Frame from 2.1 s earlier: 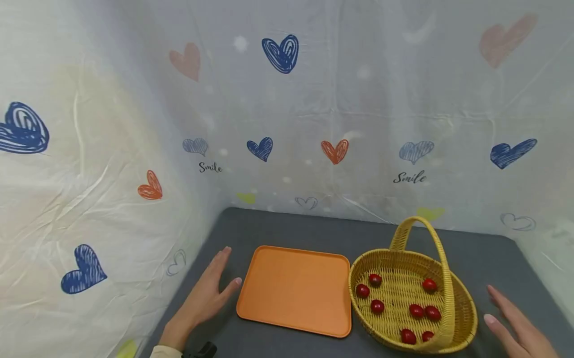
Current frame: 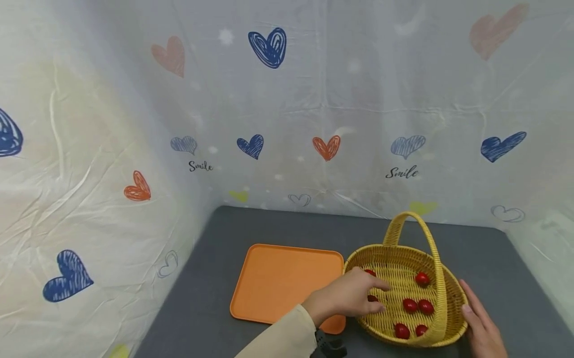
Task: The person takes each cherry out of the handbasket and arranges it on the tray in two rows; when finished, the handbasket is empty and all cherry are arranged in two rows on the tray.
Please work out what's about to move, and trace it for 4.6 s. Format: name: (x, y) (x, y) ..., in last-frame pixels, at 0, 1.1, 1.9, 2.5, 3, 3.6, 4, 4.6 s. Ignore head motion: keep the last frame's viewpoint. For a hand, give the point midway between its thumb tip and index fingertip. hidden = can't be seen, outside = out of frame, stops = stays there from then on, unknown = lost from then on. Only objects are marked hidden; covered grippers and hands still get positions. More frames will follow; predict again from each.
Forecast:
red cherry: (372, 300) (381, 306) (382, 312) (389, 300) (341, 271) (276, 256) (260, 252) (257, 254)
left hand: (389, 302) (378, 312) (385, 317) (392, 304) (344, 274) (277, 258) (261, 253) (259, 254)

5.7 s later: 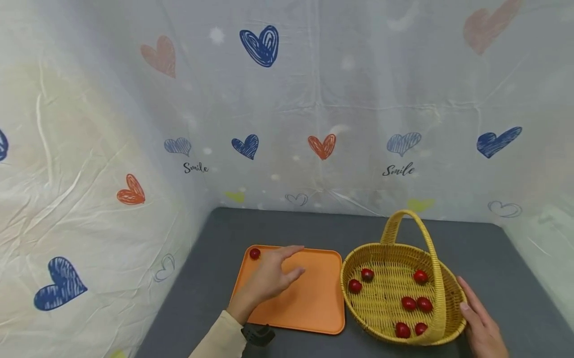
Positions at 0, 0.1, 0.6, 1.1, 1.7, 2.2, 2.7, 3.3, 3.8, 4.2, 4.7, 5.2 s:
red cherry: (408, 303) (408, 303) (408, 303) (408, 303) (411, 303) (409, 304) (402, 299) (393, 292) (383, 289) (334, 274) (287, 266) (266, 252)
left hand: (304, 259) (312, 262) (359, 278) (406, 301) (409, 314) (404, 315) (396, 306) (399, 294) (388, 290) (338, 277) (290, 269) (269, 254)

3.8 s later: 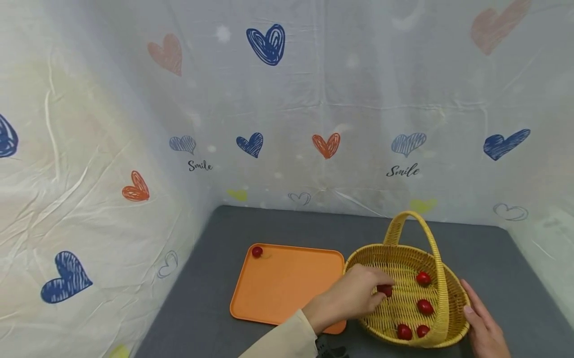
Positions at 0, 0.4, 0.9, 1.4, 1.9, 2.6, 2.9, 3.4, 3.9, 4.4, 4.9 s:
red cherry: (386, 289) (337, 273) (289, 265) (269, 250) stops
left hand: (391, 291) (340, 277) (292, 268) (272, 253) (271, 255) (277, 250) (293, 252) (356, 276) (417, 321) (415, 333) (405, 323)

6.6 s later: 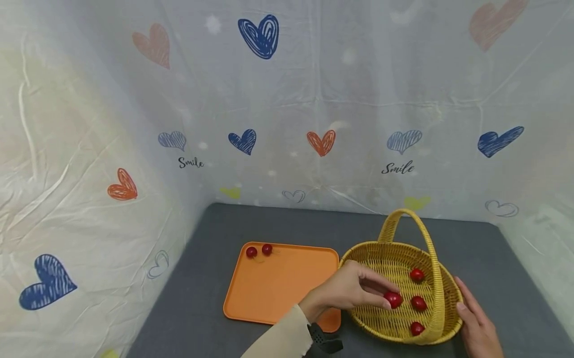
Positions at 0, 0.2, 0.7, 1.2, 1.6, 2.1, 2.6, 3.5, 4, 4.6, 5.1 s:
red cherry: (393, 299) (371, 289) (310, 267) (288, 260) (279, 245) (279, 250) stops
left hand: (392, 299) (370, 289) (311, 268) (287, 260) (278, 247) (280, 252) (281, 255) (329, 264) (390, 295) (423, 324) (419, 331)

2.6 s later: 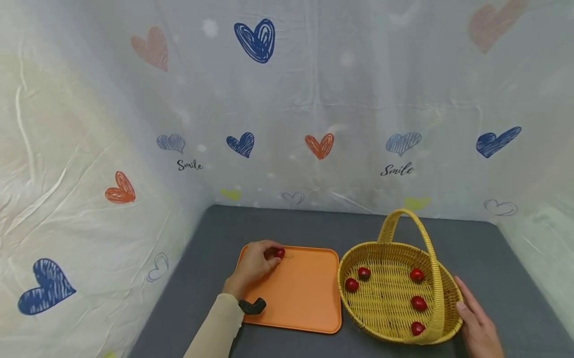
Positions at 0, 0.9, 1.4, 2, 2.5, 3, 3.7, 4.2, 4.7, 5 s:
red cherry: (417, 328) (417, 328) (417, 328) (417, 328) (418, 325) (408, 316) (414, 306) (374, 296) (316, 267) (298, 254)
left hand: (281, 256) (329, 265) (390, 296) (424, 324) (419, 332) (407, 322) (418, 308) (375, 293) (318, 268) (300, 255)

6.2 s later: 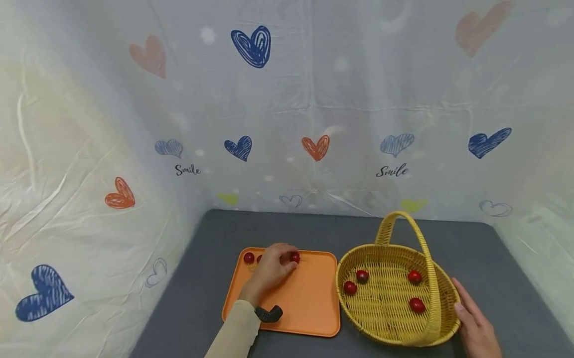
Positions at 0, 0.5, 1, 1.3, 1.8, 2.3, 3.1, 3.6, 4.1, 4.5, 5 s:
red cherry: (417, 305) (417, 305) (417, 305) (417, 305) (417, 304) (420, 302) (420, 299) (388, 290) (332, 280) (275, 282) (238, 292)
left hand: (297, 259) (309, 255) (373, 281) (421, 296) (426, 302) (417, 310) (423, 299) (390, 290) (334, 279) (275, 282) (239, 292)

